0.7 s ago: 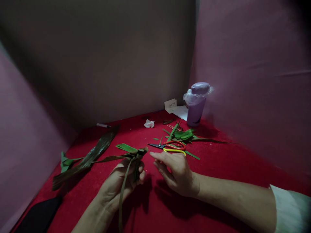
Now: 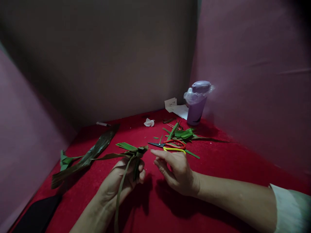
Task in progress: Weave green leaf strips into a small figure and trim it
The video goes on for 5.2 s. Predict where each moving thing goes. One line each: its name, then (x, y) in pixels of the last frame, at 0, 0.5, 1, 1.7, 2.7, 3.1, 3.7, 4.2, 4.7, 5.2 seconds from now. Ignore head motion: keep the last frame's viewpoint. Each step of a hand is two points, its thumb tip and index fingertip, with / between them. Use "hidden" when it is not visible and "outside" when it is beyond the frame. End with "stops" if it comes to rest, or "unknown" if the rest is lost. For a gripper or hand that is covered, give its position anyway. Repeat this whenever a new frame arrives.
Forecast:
woven green leaf figure: (137, 153) (138, 155) (141, 156) (144, 154) (141, 152) (141, 152) (141, 152) (143, 153) stops
left hand: (141, 161)/(140, 160) (141, 167)/(142, 164) (141, 170)/(143, 163) (139, 159)/(141, 154) (135, 159)/(137, 152) (134, 158)/(136, 151) (136, 158)/(136, 151) (136, 156)/(132, 149) (138, 157)/(132, 149) (136, 159)/(136, 154)
right hand: (158, 162)/(151, 153) (158, 162)/(151, 152) (158, 162)/(152, 151) (166, 157)/(155, 150) (160, 165)/(152, 159) (162, 162)/(153, 157) (161, 157)/(153, 156) (164, 153)/(157, 158) (160, 154)/(156, 154) (161, 154)/(157, 154)

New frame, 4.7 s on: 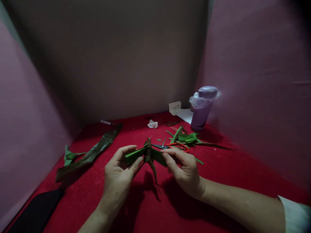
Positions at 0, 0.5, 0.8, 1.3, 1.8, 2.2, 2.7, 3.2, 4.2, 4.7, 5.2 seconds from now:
woven green leaf figure: (149, 152) (149, 153) (148, 153) (151, 150) (152, 148) (152, 148) (152, 148) (141, 142) (133, 143) (139, 142) (145, 142)
scissors with red and yellow handles: (170, 147) (170, 147) (170, 147) (170, 147) (170, 147) (170, 147) (170, 147) (170, 147) (179, 155) (183, 177) (187, 174)
left hand: (143, 156)/(137, 148) (142, 159)/(142, 154) (142, 160)/(143, 156) (146, 168)/(147, 153) (145, 167)/(151, 154) (144, 168)/(148, 155) (138, 167)/(147, 157) (128, 157)/(130, 145) (134, 159)/(136, 153) (136, 163)/(138, 158) (137, 170)/(143, 162)
right hand: (165, 156)/(161, 155) (166, 156)/(161, 155) (165, 156)/(160, 156) (163, 156)/(160, 152) (164, 152)/(161, 150) (165, 152)/(161, 150) (164, 152)/(161, 150) (186, 137)/(183, 141) (179, 169)/(177, 162) (198, 209)/(178, 188) (193, 201)/(178, 194)

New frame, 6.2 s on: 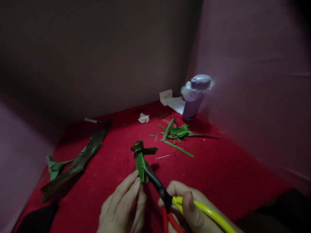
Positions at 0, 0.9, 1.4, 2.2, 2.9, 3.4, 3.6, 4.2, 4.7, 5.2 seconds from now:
scissors with red and yellow handles: (172, 202) (165, 194) (164, 193) (163, 193) (161, 194) (161, 194) (161, 193) (160, 195) (159, 196) (159, 198)
left hand: (136, 191)/(139, 181) (138, 194)/(139, 182) (137, 196)/(139, 183) (137, 197)/(138, 183) (139, 199)/(139, 182) (139, 198)/(139, 180) (139, 198)/(139, 181) (143, 193)/(143, 180) (140, 195)/(141, 180) (137, 196)/(139, 178)
right hand: (183, 191)/(167, 211) (164, 189)/(159, 204) (161, 197)/(159, 205) (163, 196)/(157, 204) (165, 198)/(156, 203) (167, 197)/(155, 203) (163, 200)/(155, 204) (156, 208)/(157, 207) (161, 202)/(153, 204) (162, 204)/(152, 204)

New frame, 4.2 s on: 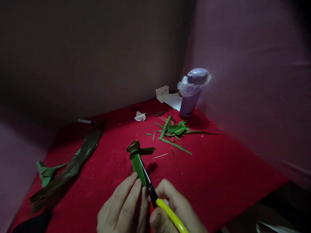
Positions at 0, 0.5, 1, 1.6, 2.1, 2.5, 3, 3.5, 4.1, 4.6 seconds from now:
woven green leaf figure: (136, 153) (135, 154) (135, 153) (138, 154) (137, 154) (129, 150) (117, 155) (133, 176) (136, 181) (138, 185)
scissors with red and yellow handles: (156, 202) (156, 203) (155, 205) (155, 200) (154, 200) (172, 199) (156, 139) (144, 143) stops
left hand: (140, 198)/(139, 184) (136, 198)/(137, 184) (134, 200)/(135, 181) (137, 204)/(135, 182) (133, 199)/(135, 181) (114, 173)/(114, 166) (87, 160)/(85, 157) (104, 166)/(106, 165) (106, 162)/(120, 158) (128, 168)/(125, 168)
right hand: (152, 217)/(155, 212) (157, 211)/(151, 209) (158, 213)/(149, 208) (156, 210)/(148, 205) (152, 216)/(148, 207) (171, 215)/(168, 201) (157, 141)/(152, 138) (141, 140)/(139, 144) (127, 171)/(134, 172) (131, 176)/(135, 173)

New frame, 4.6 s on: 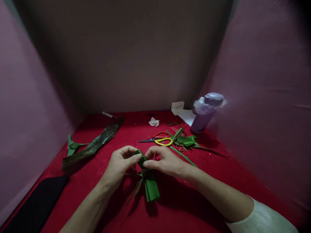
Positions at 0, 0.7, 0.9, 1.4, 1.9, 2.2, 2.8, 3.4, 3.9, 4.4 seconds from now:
woven green leaf figure: (147, 172) (146, 172) (145, 173) (146, 171) (140, 163) (142, 164) (145, 166) stops
wooden toothpick: (167, 160) (167, 160) (167, 160) (167, 160) (167, 160) (162, 159) (150, 155) (147, 157) stops
left hand: (143, 156)/(139, 155) (143, 157)/(141, 161) (143, 156)/(139, 162) (146, 158)/(142, 160) (140, 153)/(135, 154) (140, 154)/(136, 155) (143, 155)/(140, 157) stops
right hand: (143, 163)/(146, 163) (144, 160)/(149, 160) (144, 159)/(149, 161) (146, 158)/(148, 160) (164, 149)/(161, 150) (169, 162)/(166, 165) (154, 157)/(154, 162) (150, 159)/(149, 163) stops

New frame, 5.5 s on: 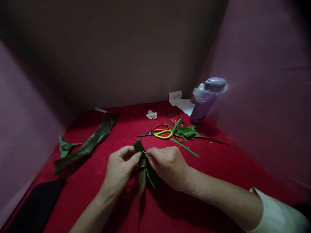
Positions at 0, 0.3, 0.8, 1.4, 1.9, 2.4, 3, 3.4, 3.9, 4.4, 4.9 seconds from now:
woven green leaf figure: (144, 162) (144, 162) (144, 162) (143, 162) (144, 162) (145, 162) (146, 164) (146, 166) (146, 168) stops
right hand: (149, 154)/(151, 159) (148, 154)/(151, 158) (148, 155)/(150, 157) (150, 156)/(151, 160) (149, 156)/(151, 161) (151, 156)/(151, 159) (154, 155)/(154, 158) (156, 155)/(153, 159) (159, 157)/(156, 163) (160, 157)/(150, 161) (158, 155)/(153, 159)

